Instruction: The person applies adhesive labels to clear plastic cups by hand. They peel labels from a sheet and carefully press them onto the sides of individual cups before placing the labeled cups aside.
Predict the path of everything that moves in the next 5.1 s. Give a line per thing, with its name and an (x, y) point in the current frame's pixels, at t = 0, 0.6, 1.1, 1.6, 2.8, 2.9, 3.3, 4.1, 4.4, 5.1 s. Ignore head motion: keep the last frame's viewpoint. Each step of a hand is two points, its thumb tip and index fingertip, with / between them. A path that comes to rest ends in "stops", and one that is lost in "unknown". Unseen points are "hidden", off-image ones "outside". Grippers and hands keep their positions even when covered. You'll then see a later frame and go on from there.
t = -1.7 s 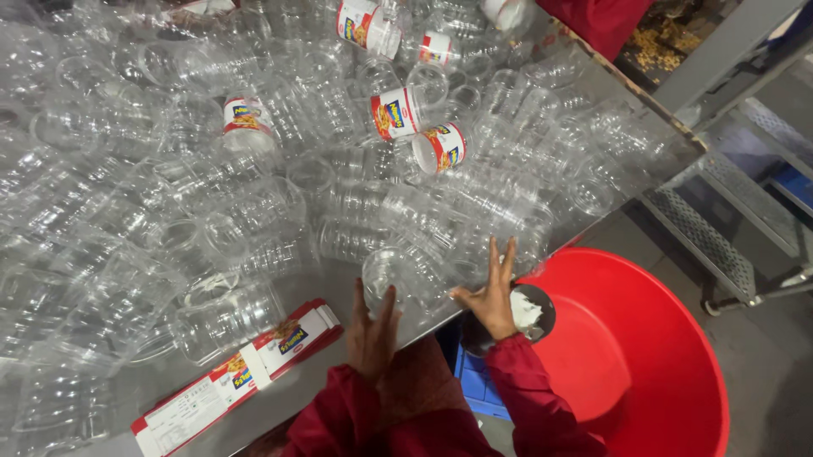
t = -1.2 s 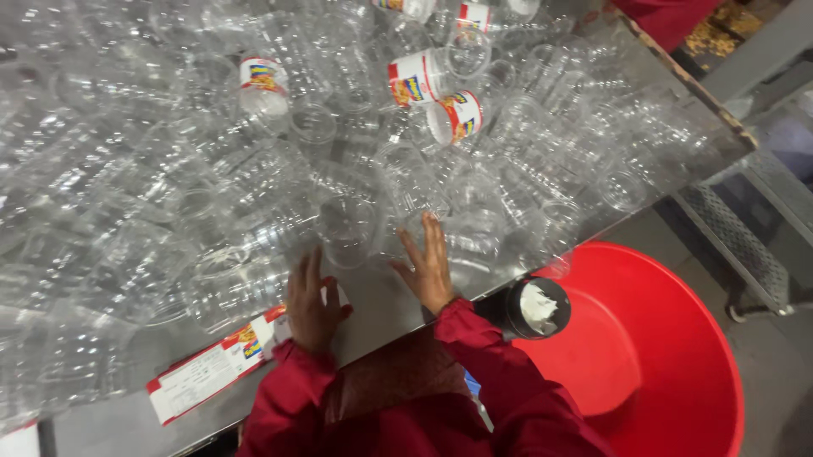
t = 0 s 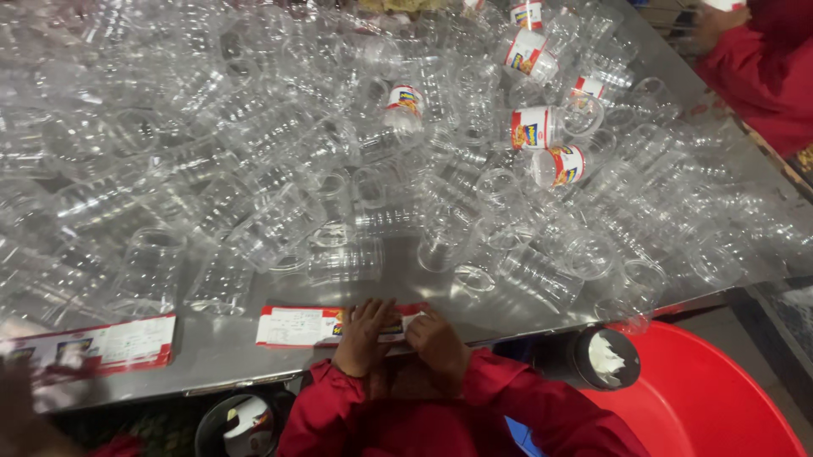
stack of red and white printed labels: (340, 325) (344, 325) (346, 307) (360, 318) (339, 319) (339, 319) (339, 319) (333, 312) (341, 321) (347, 319)
banded bundle of pink-edged labels: hidden hidden outside (93, 36) (183, 358) (185, 351) (186, 284) (162, 279) stops
left hand: (391, 343)/(392, 299) (347, 293)/(337, 275) (87, 60)/outside (99, 106)/(39, 77) (147, 364)/(172, 335) (151, 358)/(174, 331) (174, 289)/(190, 262) (331, 349)/(336, 305) (346, 341)/(347, 299) (366, 349)/(357, 303)
right hand: (412, 341)/(409, 331) (414, 331)/(410, 321) (412, 295)/(419, 268) (418, 299)/(423, 275) (218, 379)/(207, 337) (216, 368)/(209, 336) (221, 293)/(216, 269) (395, 337)/(395, 294) (415, 338)/(398, 315) (409, 317)/(408, 318)

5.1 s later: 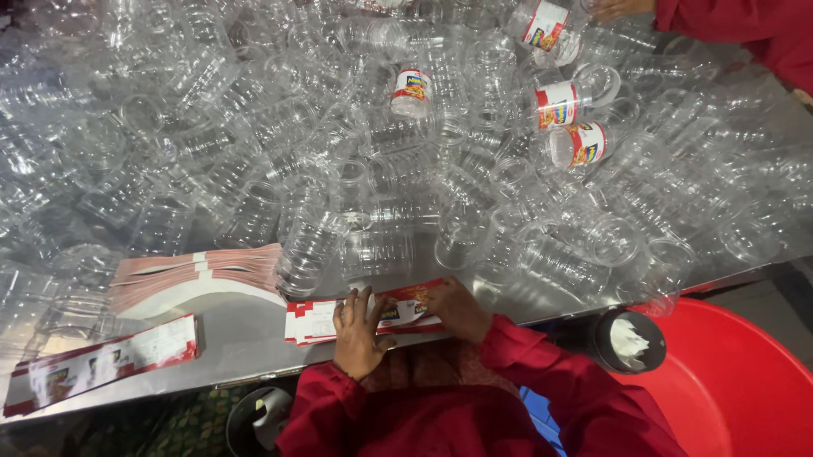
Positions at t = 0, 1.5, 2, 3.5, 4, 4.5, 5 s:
single label with white backing: hidden (452, 271) (450, 358) (442, 407) (428, 369) (396, 361) (418, 349)
left hand: (392, 341)/(383, 297) (421, 329)/(412, 289) (426, 376)/(422, 345) (442, 396)/(443, 384) (418, 379)/(413, 375) (381, 372)/(370, 340) (435, 386)/(410, 341)
right hand: (434, 310)/(433, 311) (495, 285)/(484, 272) (447, 375)/(442, 370) (449, 389)/(443, 376) (521, 328)/(501, 325) (442, 390)/(440, 358) (441, 386)/(436, 372)

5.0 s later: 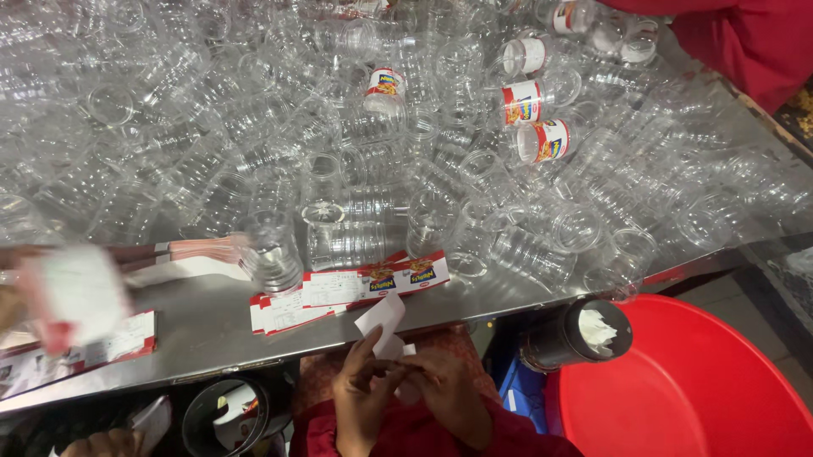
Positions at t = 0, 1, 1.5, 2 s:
single label with white backing: (386, 336) (394, 352) (394, 353) (381, 347)
left hand: (402, 373)/(378, 329) (399, 389)/(388, 340) (395, 381)/(377, 336) (351, 369)/(354, 328)
right hand: (408, 373)/(403, 358) (414, 386)/(407, 375) (433, 357)/(423, 356) (611, 313)/(613, 315)

